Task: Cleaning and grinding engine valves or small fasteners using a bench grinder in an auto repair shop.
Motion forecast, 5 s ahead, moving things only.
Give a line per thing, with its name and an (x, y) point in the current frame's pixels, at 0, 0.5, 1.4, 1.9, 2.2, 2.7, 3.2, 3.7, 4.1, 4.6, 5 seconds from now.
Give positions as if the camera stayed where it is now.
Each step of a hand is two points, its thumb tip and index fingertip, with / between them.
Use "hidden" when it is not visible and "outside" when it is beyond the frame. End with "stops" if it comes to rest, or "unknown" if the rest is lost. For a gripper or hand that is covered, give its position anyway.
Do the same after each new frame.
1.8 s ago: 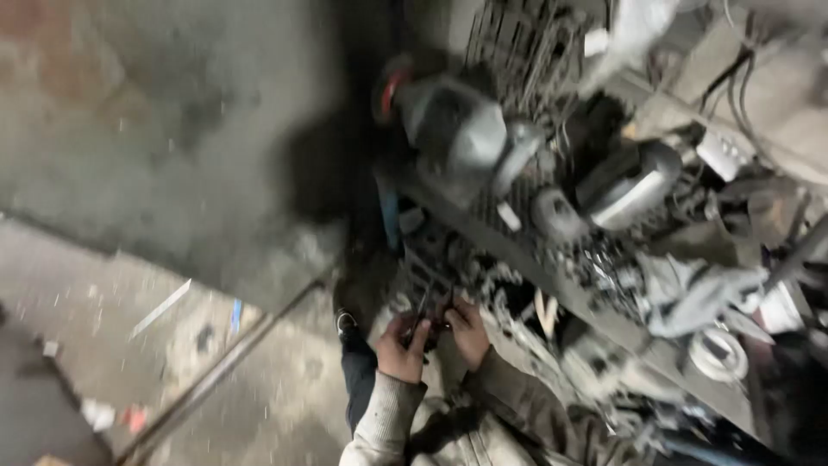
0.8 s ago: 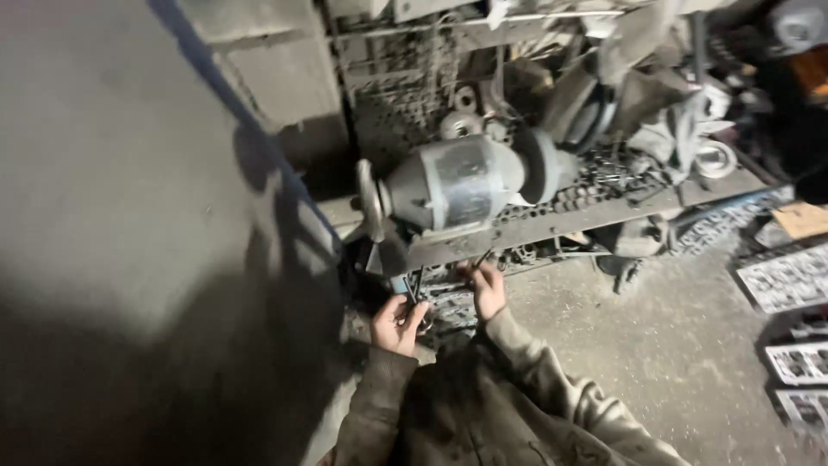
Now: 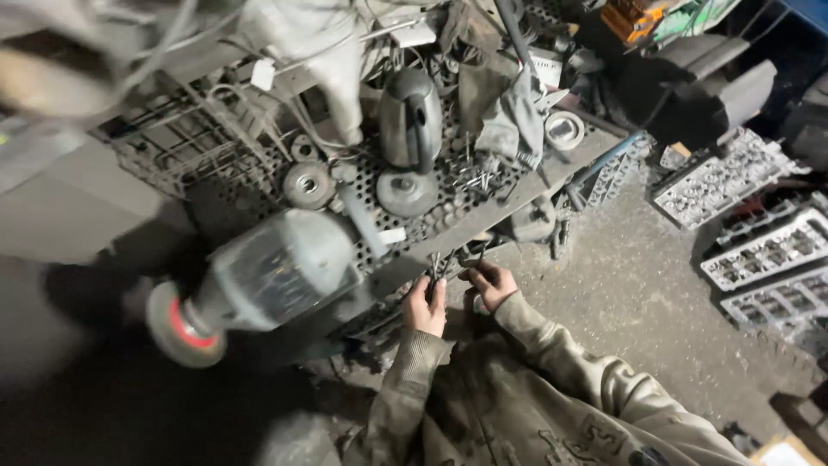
gray cloth rag: (510, 124) (510, 124) (567, 201) (531, 190) (509, 166) (478, 104) (483, 127) stops
bunch of engine valves: (436, 274) (447, 252) (443, 230) (424, 264) (433, 266) (439, 259) (440, 260) (439, 203) (440, 193) stops
steel engine valve: (471, 269) (483, 256) hidden hidden hidden hidden (468, 280) (491, 227) (460, 224) (395, 322) (365, 340)
left hand: (444, 280)/(440, 292) (460, 253)/(450, 253) (453, 233)/(451, 234) (434, 259)/(433, 268) (442, 260)/(436, 264) (447, 254)/(446, 263) (451, 260)/(450, 262) (436, 221)/(440, 203) (449, 225)/(442, 219) (387, 313)/(376, 302) (353, 329)/(347, 317)
right hand: (471, 271)/(464, 266) (481, 268)/(467, 260) (557, 247)/(565, 212) (481, 208)/(480, 195) (459, 184)/(460, 171) (476, 91)/(482, 71) (463, 277)/(452, 275) (480, 226)/(483, 224) (470, 238)/(461, 231) (409, 334)/(398, 331) (373, 345)/(368, 348)

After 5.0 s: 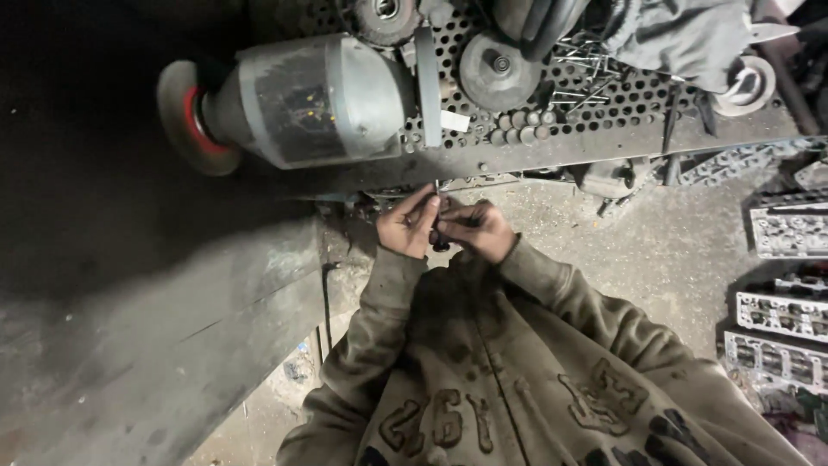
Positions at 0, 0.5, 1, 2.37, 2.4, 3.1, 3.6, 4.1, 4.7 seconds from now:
steel engine valve: (439, 217) (443, 196) stops
left hand: (433, 202)/(430, 187) (438, 173)/(435, 158) stops
right hand: (445, 226)/(437, 226) (448, 197)/(438, 197) (450, 192)/(441, 191) (445, 194)/(442, 192) (445, 195)/(442, 192) (441, 198)/(445, 196) (440, 199)/(449, 197) (443, 197)/(445, 195) (448, 196)/(441, 196)

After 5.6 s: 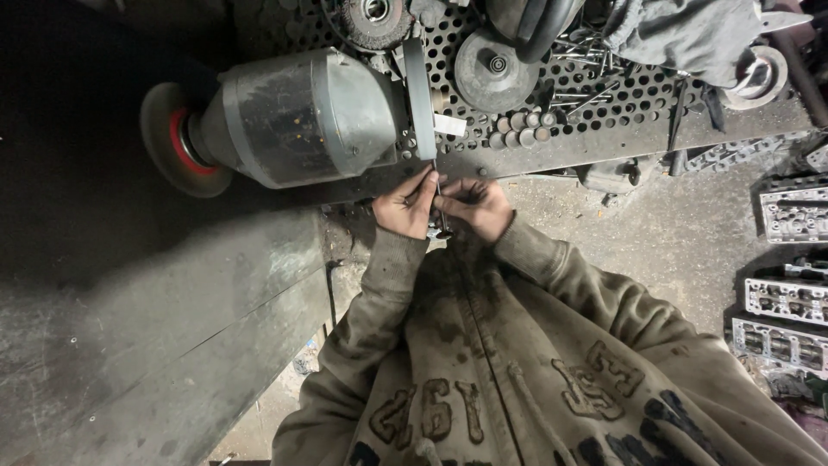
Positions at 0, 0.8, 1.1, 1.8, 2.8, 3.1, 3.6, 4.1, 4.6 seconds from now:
steel engine valve: (440, 202) (443, 206) (439, 202) (437, 197) (438, 196) (438, 196) (438, 197) (449, 177) (449, 176)
left hand: (434, 177)/(430, 164) (439, 197)/(437, 183) (435, 187)/(430, 172) (432, 176)/(429, 162) (431, 172)/(432, 160) (432, 170)/(431, 158) (432, 172)/(433, 159) (433, 178)/(432, 167) (435, 172)/(434, 160)
right hand: (441, 204)/(440, 200) (447, 208)/(443, 196) (445, 208)/(435, 201) (445, 195)/(431, 196) (443, 196)/(436, 192) (441, 196)/(439, 192) (442, 195)/(436, 193) (439, 191)/(448, 185) (439, 187)/(450, 184)

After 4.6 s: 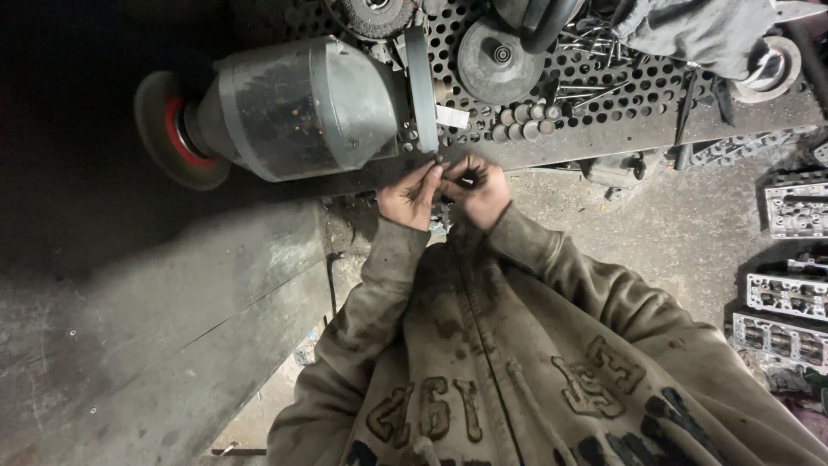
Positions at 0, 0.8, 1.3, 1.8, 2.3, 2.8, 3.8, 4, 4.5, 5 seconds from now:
steel engine valve: (452, 173) (451, 175) (453, 176) (527, 185) (615, 125) (595, 119) stops
steel engine valve: hidden hidden hidden hidden hidden (540, 178) (432, 205) (434, 202) stops
left hand: (437, 169)/(436, 157) (439, 176)/(437, 162) (436, 173)/(433, 161) (461, 185)/(458, 181) (522, 201)/(521, 192) (500, 186)/(496, 168) (426, 186)/(424, 178) (429, 178)/(433, 173) (425, 172)/(430, 163) (426, 169)/(430, 163)
right hand: (441, 185)/(452, 181) (444, 187)/(448, 182) (442, 185)/(452, 184) (518, 184)/(510, 176) (604, 129)/(613, 114) (536, 186)/(537, 175) (439, 211)/(430, 217) (441, 204)/(429, 202) (437, 200)/(426, 200) (437, 202)/(433, 199)

